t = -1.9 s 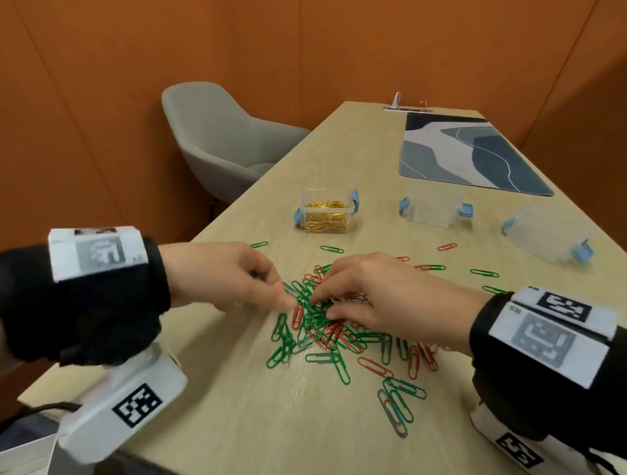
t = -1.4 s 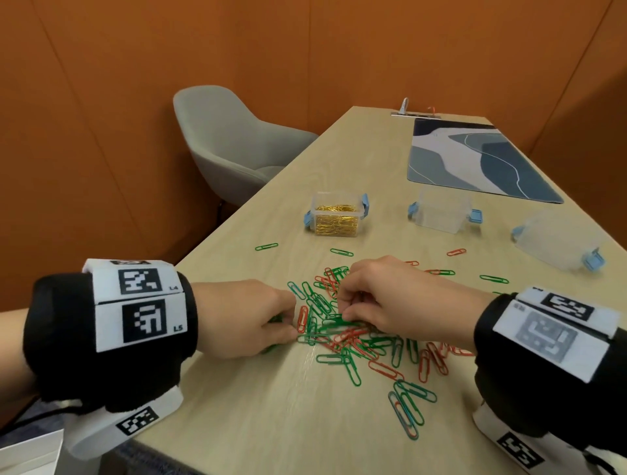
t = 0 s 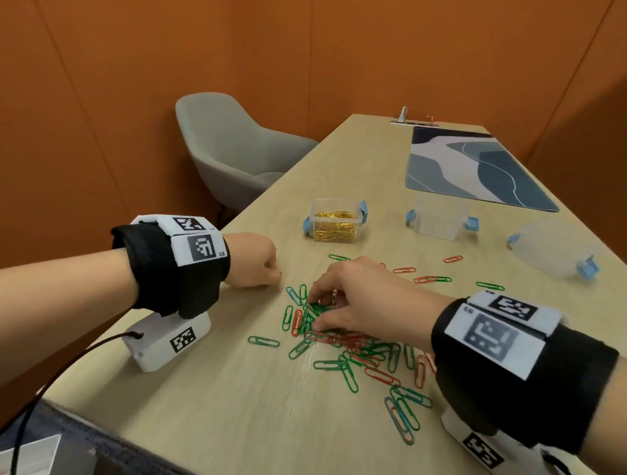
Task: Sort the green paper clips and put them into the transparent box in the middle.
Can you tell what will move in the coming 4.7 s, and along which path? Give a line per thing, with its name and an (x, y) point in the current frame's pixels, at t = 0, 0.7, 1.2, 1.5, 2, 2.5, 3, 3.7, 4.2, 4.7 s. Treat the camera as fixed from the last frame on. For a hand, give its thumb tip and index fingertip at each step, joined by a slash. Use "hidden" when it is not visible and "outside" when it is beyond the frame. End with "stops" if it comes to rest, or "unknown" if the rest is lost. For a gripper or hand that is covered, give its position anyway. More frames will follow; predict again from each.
bunch of green paper clips: hidden (283, 282) (291, 305) (295, 318) (285, 283) (329, 274) (392, 280) (412, 244) (423, 226) (423, 226)
left hand: (283, 271)/(267, 276) (302, 269)/(303, 283) (324, 279)/(296, 300) (327, 348)/(306, 327) (310, 278)/(307, 285) (357, 264)/(363, 288) (427, 253)/(435, 277) (458, 181)/(446, 200) (451, 200)/(439, 210) (491, 243)/(492, 242)
right hand: (303, 322)/(297, 293) (320, 285)/(312, 285) (321, 328)/(327, 314) (329, 325)/(327, 317) (355, 293)/(353, 290) (404, 273)/(396, 270) (417, 253)/(414, 248) (453, 310)/(460, 297) (469, 302)/(472, 290) (508, 306)/(502, 292)

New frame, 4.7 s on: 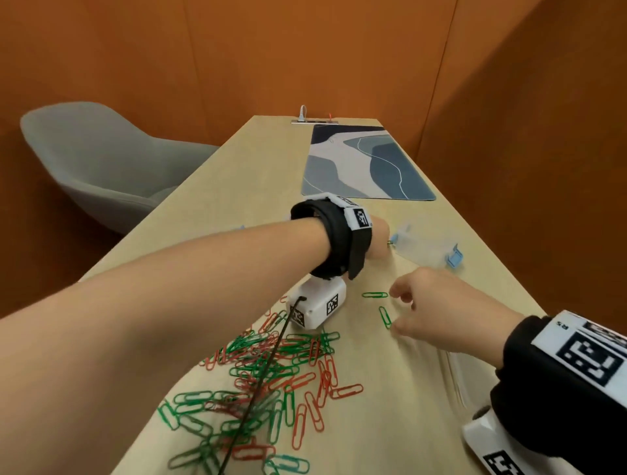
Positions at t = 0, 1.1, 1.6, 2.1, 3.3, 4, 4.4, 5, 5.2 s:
left hand: (376, 248)/(379, 244) (155, 409)/(167, 383) (229, 309)/(238, 297) (229, 319)/(229, 319) (234, 277)/(237, 278) (208, 338)/(214, 317) (211, 335)/(208, 331) (227, 340)/(228, 334) (205, 314)/(217, 313)
right hand: (387, 318)/(384, 301) (303, 411)/(295, 384) (357, 307)/(353, 301) (306, 323)/(308, 325) (363, 307)/(354, 302) (247, 366)/(246, 338) (242, 352)/(249, 345) (233, 349)/(230, 344) (241, 340)/(226, 337)

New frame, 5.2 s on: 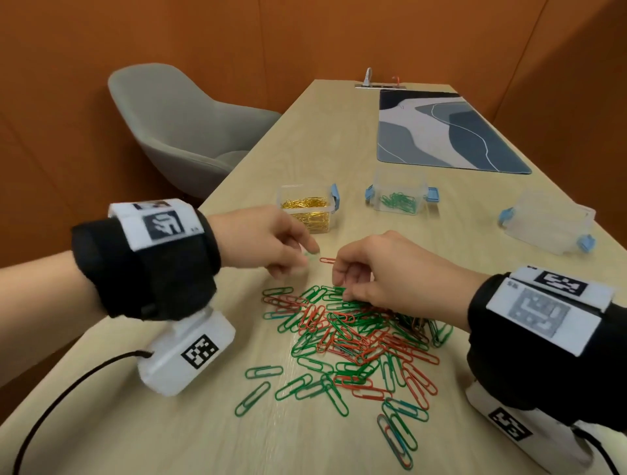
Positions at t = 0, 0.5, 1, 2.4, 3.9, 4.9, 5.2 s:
bunch of green paper clips: hidden hidden hidden (284, 292) (227, 324) (252, 323) (263, 324)
left hand: (308, 263)/(318, 263) (329, 286)/(309, 279) (308, 266)/(290, 288) (306, 269)/(312, 296) (261, 311)/(239, 311) (288, 281)/(306, 329) (317, 291)/(300, 322)
right hand: (343, 290)/(329, 286) (335, 287)/(342, 294) (333, 300)/(331, 295) (325, 273)/(325, 277) (304, 405)/(290, 343) (299, 301)/(296, 304) (314, 333)/(308, 312)

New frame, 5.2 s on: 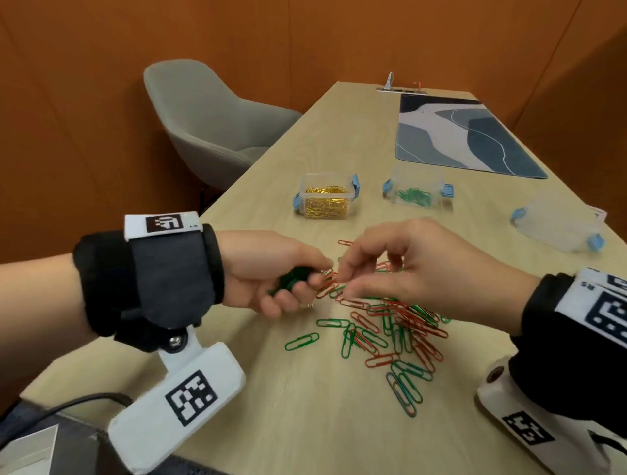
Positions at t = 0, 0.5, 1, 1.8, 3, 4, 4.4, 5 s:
bunch of green paper clips: (293, 278) (288, 313) (314, 282) (390, 142) (419, 186) stops
left hand: (338, 263)/(322, 285) (314, 345)/(298, 343) (332, 272)/(329, 283) (409, 132)/(403, 144) (285, 293)/(297, 283) (332, 297)/(310, 281) (324, 307)/(306, 298) (363, 236)/(358, 243)
right hand: (335, 292)/(330, 276) (324, 328)/(331, 330) (339, 278)/(341, 280) (434, 309)/(428, 262) (424, 260)/(422, 262) (418, 291)/(433, 288) (419, 272)/(401, 260) (420, 259)/(414, 262)

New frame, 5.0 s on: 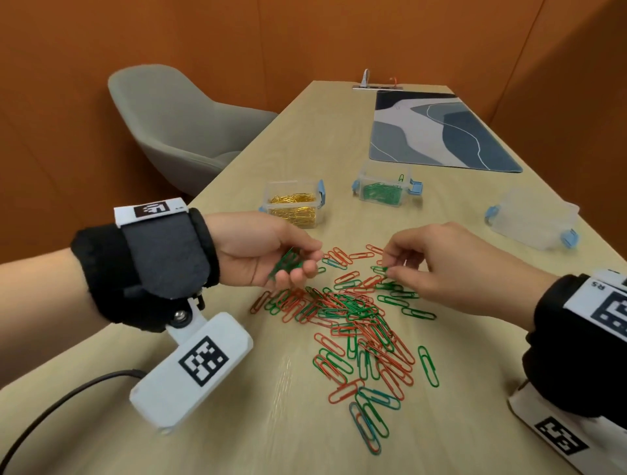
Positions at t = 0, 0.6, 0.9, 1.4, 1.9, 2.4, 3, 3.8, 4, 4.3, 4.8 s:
bunch of green paper clips: (287, 261) (301, 253) (307, 249) (325, 233) (323, 230) (316, 234) hidden hidden (313, 268) (306, 260) (296, 247)
left hand: (324, 249)/(317, 259) (329, 261)/(317, 267) (329, 235)/(324, 238) (349, 223)/(330, 238) (344, 269)/(336, 260) (339, 271)/(332, 262) (338, 228)/(326, 255) (361, 305)/(351, 298) (335, 313)/(332, 303) (352, 232)/(348, 269) (317, 239)/(318, 251)
right hand: (386, 270)/(381, 274) (400, 252)/(379, 259) (386, 241)/(372, 243) (382, 312)/(385, 276) (395, 277)/(394, 280) (394, 292)/(392, 281) (374, 272)/(377, 270) (369, 298)/(375, 302) (376, 284)/(381, 293) (368, 275)/(373, 286) (377, 293)/(385, 300)

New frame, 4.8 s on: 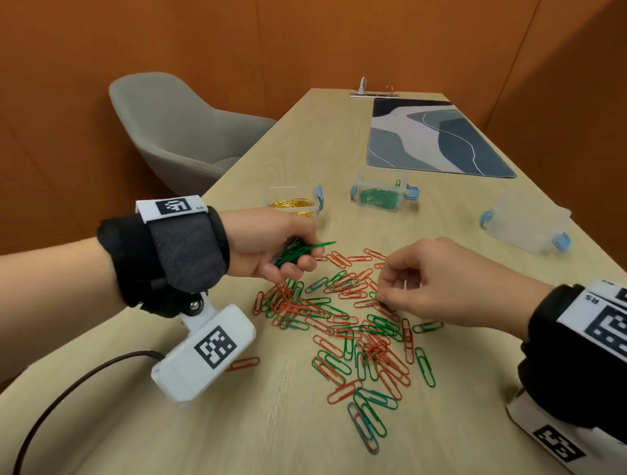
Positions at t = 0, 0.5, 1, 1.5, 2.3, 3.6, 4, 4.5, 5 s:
bunch of green paper clips: (295, 251) (309, 261) (322, 272) (337, 283) hidden (303, 283) hidden hidden hidden
left hand: (316, 243)/(316, 254) (335, 276)/(314, 274) (321, 278)/(302, 284) (363, 288)/(355, 288) (397, 327)/(383, 313) (313, 270)/(336, 285) (341, 240)/(323, 258) (341, 276)/(323, 271) (332, 271)/(317, 269)
right hand: (375, 296)/(382, 302) (383, 299)/(388, 306) (413, 291)/(397, 293) (421, 334)/(426, 334) (429, 345)/(427, 340) (368, 276)/(368, 277) (362, 236)/(349, 236) (363, 266)/(365, 268) (387, 258)/(374, 256)

